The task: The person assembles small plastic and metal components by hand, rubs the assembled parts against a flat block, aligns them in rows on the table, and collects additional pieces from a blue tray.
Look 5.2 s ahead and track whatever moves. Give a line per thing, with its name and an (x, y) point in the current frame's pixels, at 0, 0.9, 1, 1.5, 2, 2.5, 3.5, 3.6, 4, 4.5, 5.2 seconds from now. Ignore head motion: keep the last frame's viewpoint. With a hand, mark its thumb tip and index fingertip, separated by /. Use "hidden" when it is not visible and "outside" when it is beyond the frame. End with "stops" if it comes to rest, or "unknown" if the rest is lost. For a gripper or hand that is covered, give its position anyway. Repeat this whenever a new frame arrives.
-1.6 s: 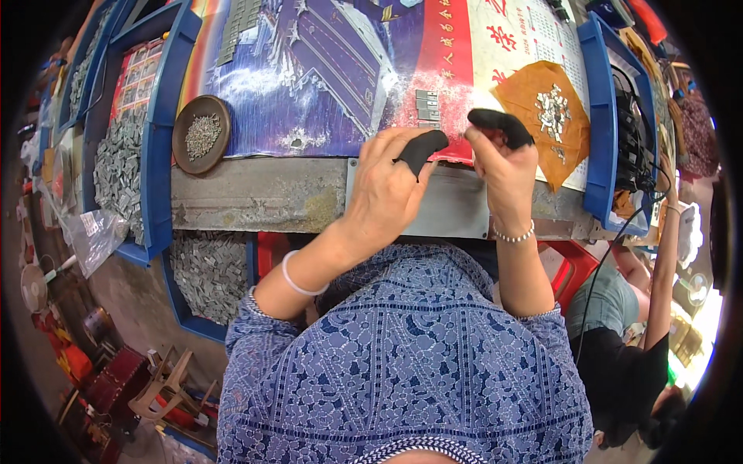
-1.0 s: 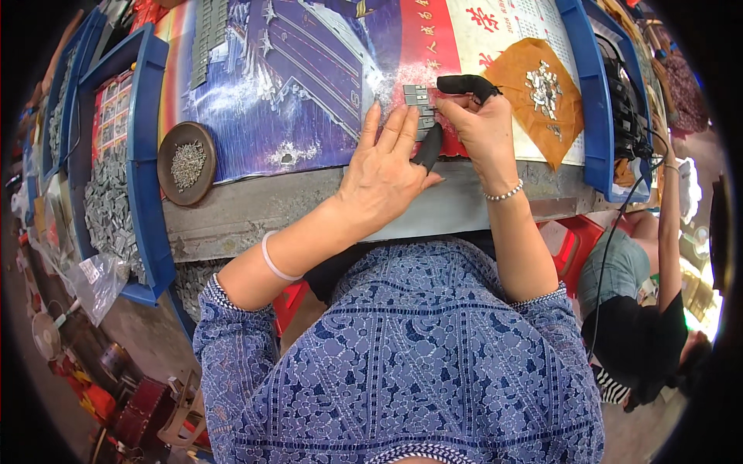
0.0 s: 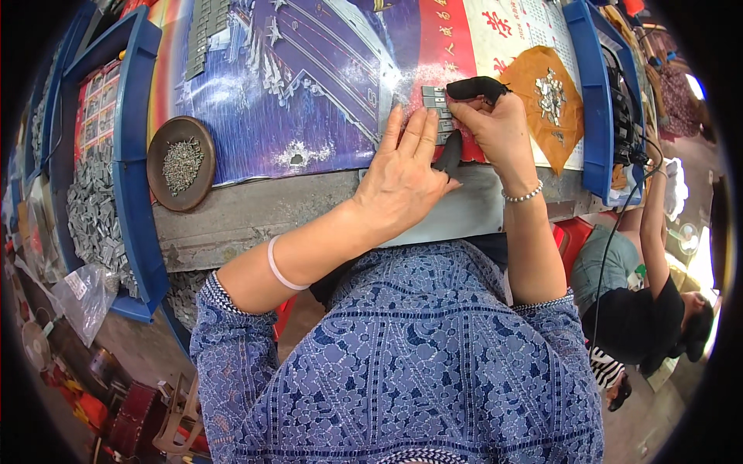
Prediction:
left hand: (448, 190)/(423, 176) (450, 188)/(427, 177) (449, 189)/(426, 178) (448, 189)/(423, 177) (444, 191)/(419, 178) (432, 183)/(430, 143) (418, 235)/(430, 212) (419, 235)/(432, 212) (433, 231)/(447, 208) (484, 158)/(486, 137) (502, 160)/(483, 121)
right hand: (450, 102)/(448, 96) (453, 108)/(453, 92) (452, 108)/(453, 92) (453, 109)/(455, 95) (451, 112)/(455, 102) (512, 141)/(509, 133) (532, 92)/(531, 81) (530, 91)/(528, 79) (531, 87)/(533, 89) (539, 133)/(542, 119) (516, 169)/(519, 154)

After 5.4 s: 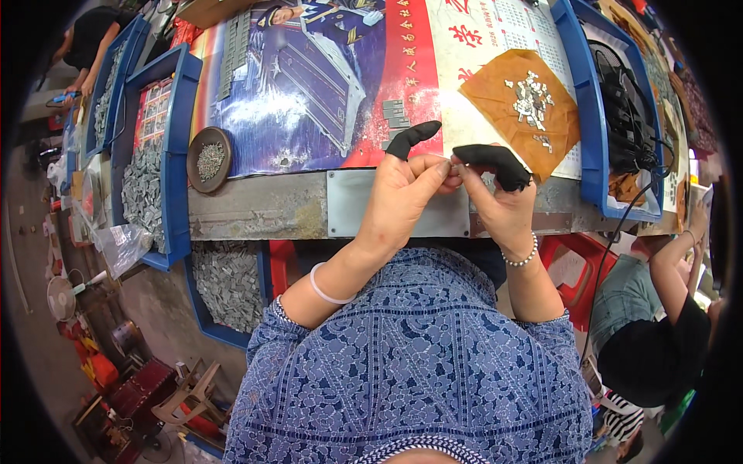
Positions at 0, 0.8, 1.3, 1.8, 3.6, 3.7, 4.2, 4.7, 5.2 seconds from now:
left hand: (445, 162)/(434, 129) (445, 176)/(430, 133) (435, 173)/(418, 133) (433, 173)/(415, 132) (410, 201)/(396, 173) (413, 203)/(401, 174) (417, 209)/(411, 172) (420, 215)/(402, 193) (421, 210)/(413, 175)
right hand: (461, 172)/(460, 155) (451, 168)/(455, 143) (447, 174)/(444, 151) (446, 177)/(446, 160) (420, 128)/(423, 118) (420, 128)/(423, 117) (420, 124)/(423, 119) (421, 126)/(425, 122) (421, 130)/(426, 126)

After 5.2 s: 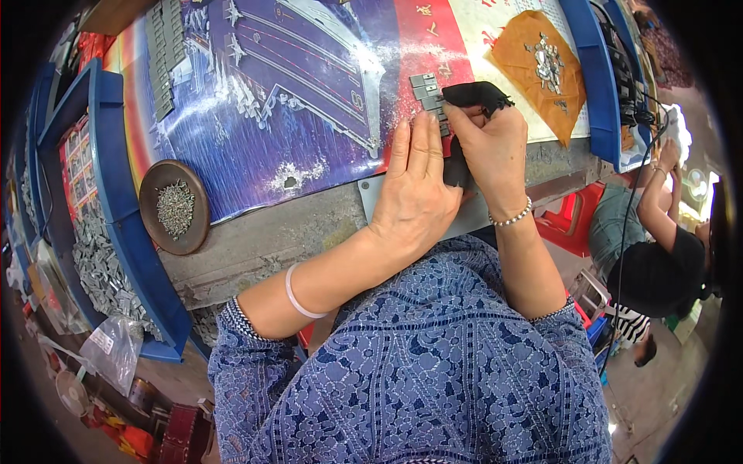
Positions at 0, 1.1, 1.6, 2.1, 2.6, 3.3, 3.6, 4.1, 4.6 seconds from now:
left hand: (458, 196)/(442, 158) (453, 191)/(447, 149) (442, 188)/(432, 147) (424, 212)/(435, 180) (440, 237)/(453, 217) (458, 232)/(473, 212) (466, 231)/(482, 212) (508, 190)/(509, 163) (486, 174)/(476, 136)
right hand: (448, 106)/(449, 99) (484, 112)/(478, 102) (487, 124)/(484, 112) (555, 106)/(554, 94) (575, 99)/(574, 87) (552, 100)/(551, 89) (553, 102)/(551, 89) (524, 158)/(516, 129) (504, 181)/(502, 157)

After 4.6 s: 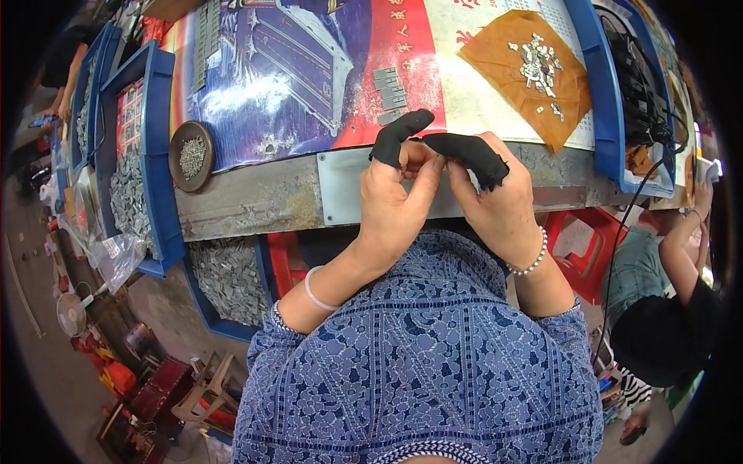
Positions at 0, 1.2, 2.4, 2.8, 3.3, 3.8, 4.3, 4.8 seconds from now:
left hand: (437, 160)/(426, 122) (411, 169)/(406, 141) (410, 183)/(392, 167) (412, 182)/(399, 156) (411, 183)/(402, 152) (411, 182)/(402, 154) (413, 184)/(392, 175) (412, 183)/(398, 165)
right hand: (454, 168)/(442, 139) (440, 137)/(437, 125) (422, 107)/(421, 96) (423, 102)/(433, 104) (425, 106)/(423, 88) (424, 105)/(428, 103) (424, 103)/(432, 97) (429, 109)/(426, 91)

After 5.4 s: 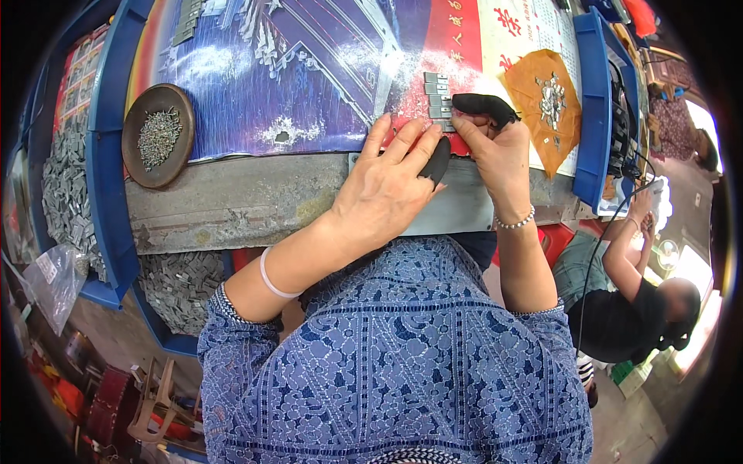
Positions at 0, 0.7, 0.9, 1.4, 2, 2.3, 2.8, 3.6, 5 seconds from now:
short row of grey plastic pieces: (439, 101) (439, 101) (439, 101) (439, 101) (439, 101) (439, 101) (436, 102) (357, 44) (214, 16)
left hand: (431, 192)/(433, 157) (431, 193)/(419, 174) (433, 193)/(423, 170) (436, 195)/(417, 182) (431, 190)/(426, 161) (428, 188)/(420, 160) (411, 181)/(418, 145) (307, 169)/(293, 137) (322, 170)/(304, 153)
right hand: (455, 116)/(454, 106) (456, 117)/(452, 109) (453, 119)/(450, 109) (451, 121)/(452, 108) (452, 118)/(456, 104) (472, 119)/(474, 102) (436, 130)/(441, 62) (362, 71)/(355, 10) (218, 30)/outside

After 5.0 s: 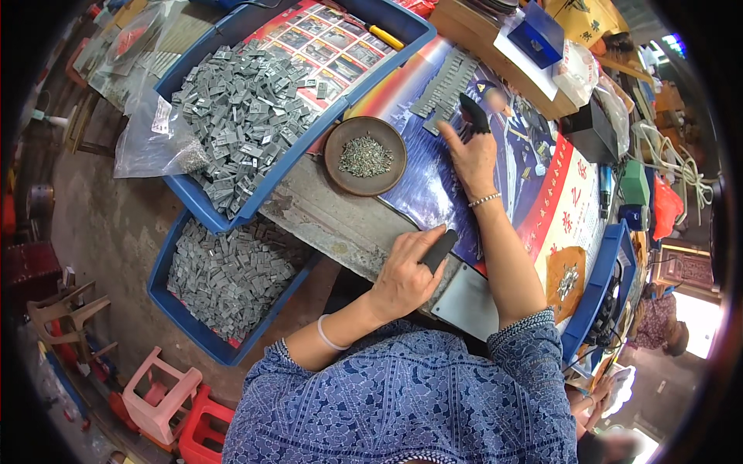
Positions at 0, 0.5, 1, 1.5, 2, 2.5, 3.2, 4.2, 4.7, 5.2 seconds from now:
left hand: (441, 261)/(439, 245) (442, 261)/(438, 248) (441, 261)/(443, 241) (441, 261)/(445, 241) (440, 262)/(445, 244) (440, 259)/(442, 242) (297, 125)/(299, 100) (313, 172)/(284, 170) (312, 173)/(282, 180) (314, 168)/(289, 171)
right hand: (434, 126)/(456, 100) (443, 131)/(460, 109) (428, 148)/(450, 119) (442, 152)/(449, 124) (440, 154)/(438, 135) (441, 170)/(440, 148) (495, 286)/(495, 273) (256, 66)/(273, 62) (297, 92)/(320, 76) (266, 106)/(309, 83)

